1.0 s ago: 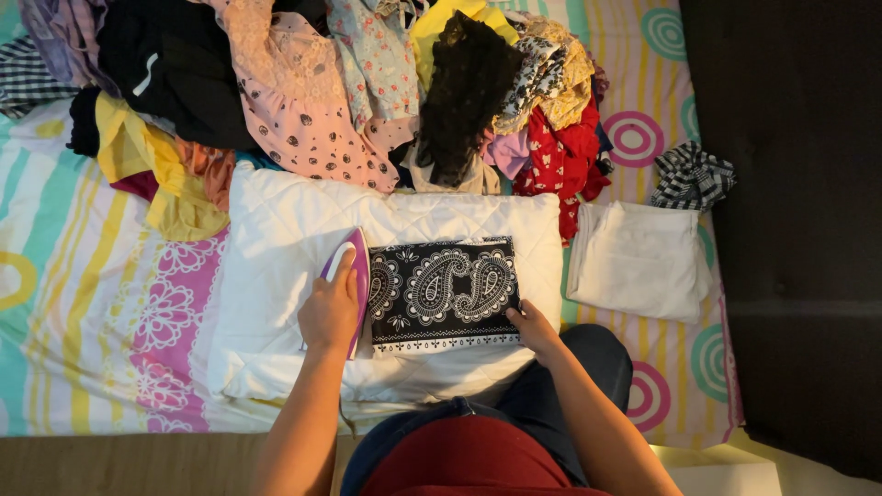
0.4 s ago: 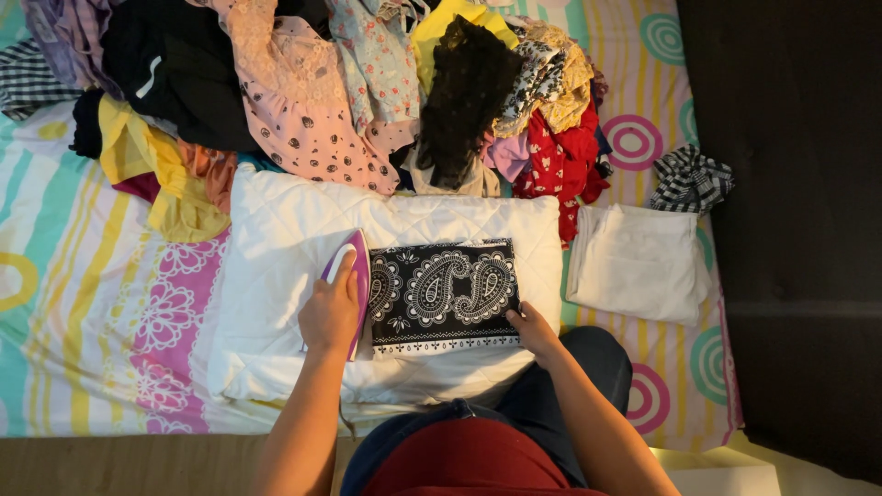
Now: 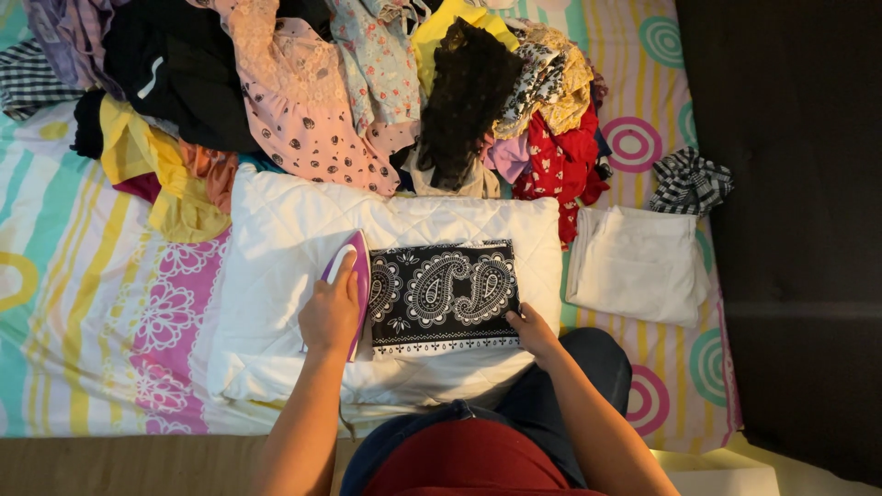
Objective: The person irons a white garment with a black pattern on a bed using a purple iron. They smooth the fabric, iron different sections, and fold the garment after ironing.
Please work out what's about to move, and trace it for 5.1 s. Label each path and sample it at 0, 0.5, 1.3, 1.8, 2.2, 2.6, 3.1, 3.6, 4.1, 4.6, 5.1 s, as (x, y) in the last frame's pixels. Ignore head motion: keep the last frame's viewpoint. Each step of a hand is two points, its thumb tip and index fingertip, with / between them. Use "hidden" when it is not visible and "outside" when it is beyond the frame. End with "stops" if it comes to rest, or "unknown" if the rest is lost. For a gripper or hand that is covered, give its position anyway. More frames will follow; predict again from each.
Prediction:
purple and white iron: (346, 288) (355, 269) (432, 304) (436, 312) (430, 304) (435, 315) (434, 307) (431, 299) (430, 295) (364, 283) (330, 274)
left hand: (355, 276)/(351, 253) (367, 249)/(342, 220) (463, 310)/(462, 280) (457, 316)/(461, 285) (457, 312)/(456, 283) (457, 329)/(464, 300) (457, 316)/(457, 286) (456, 309)/(456, 279) (456, 307)/(453, 277) (383, 278)/(367, 254) (358, 260)/(336, 236)

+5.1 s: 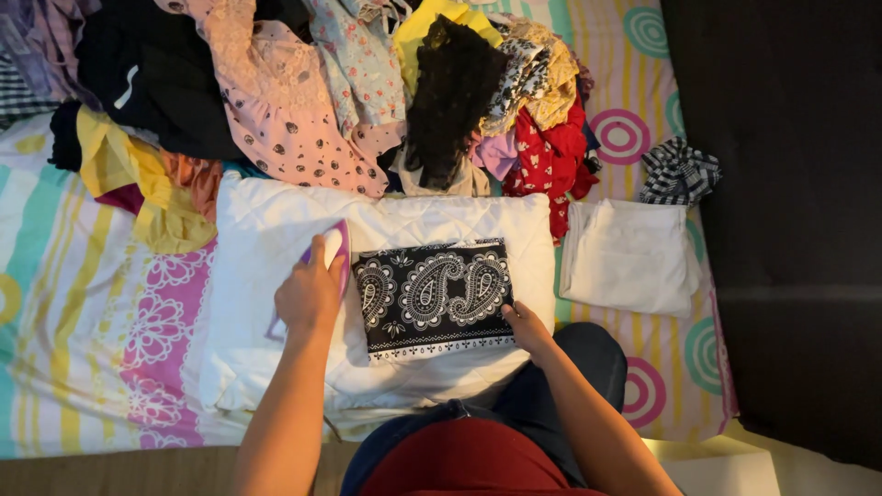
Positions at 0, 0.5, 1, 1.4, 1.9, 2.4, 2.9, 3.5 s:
purple and white iron: (317, 276) (439, 276) (352, 272) (310, 281) (290, 275) stops
black and white paisley cloth: (434, 299) (436, 299) (439, 298) (437, 296) (442, 291) (514, 251) (603, 206) (589, 205)
left hand: (343, 259)/(319, 237) (472, 293)/(474, 259) (387, 270)/(377, 244) (342, 273)/(331, 244) (402, 306)/(370, 291) (479, 262)/(478, 261) (570, 213)/(555, 205) (556, 225)/(527, 189)
right hand: (502, 306)/(497, 307) (505, 306)/(503, 304) (508, 306)/(501, 308) (509, 304)/(509, 305) (505, 302)/(502, 297) (583, 265)/(588, 258) (666, 234)/(677, 224) (637, 242)/(655, 229)

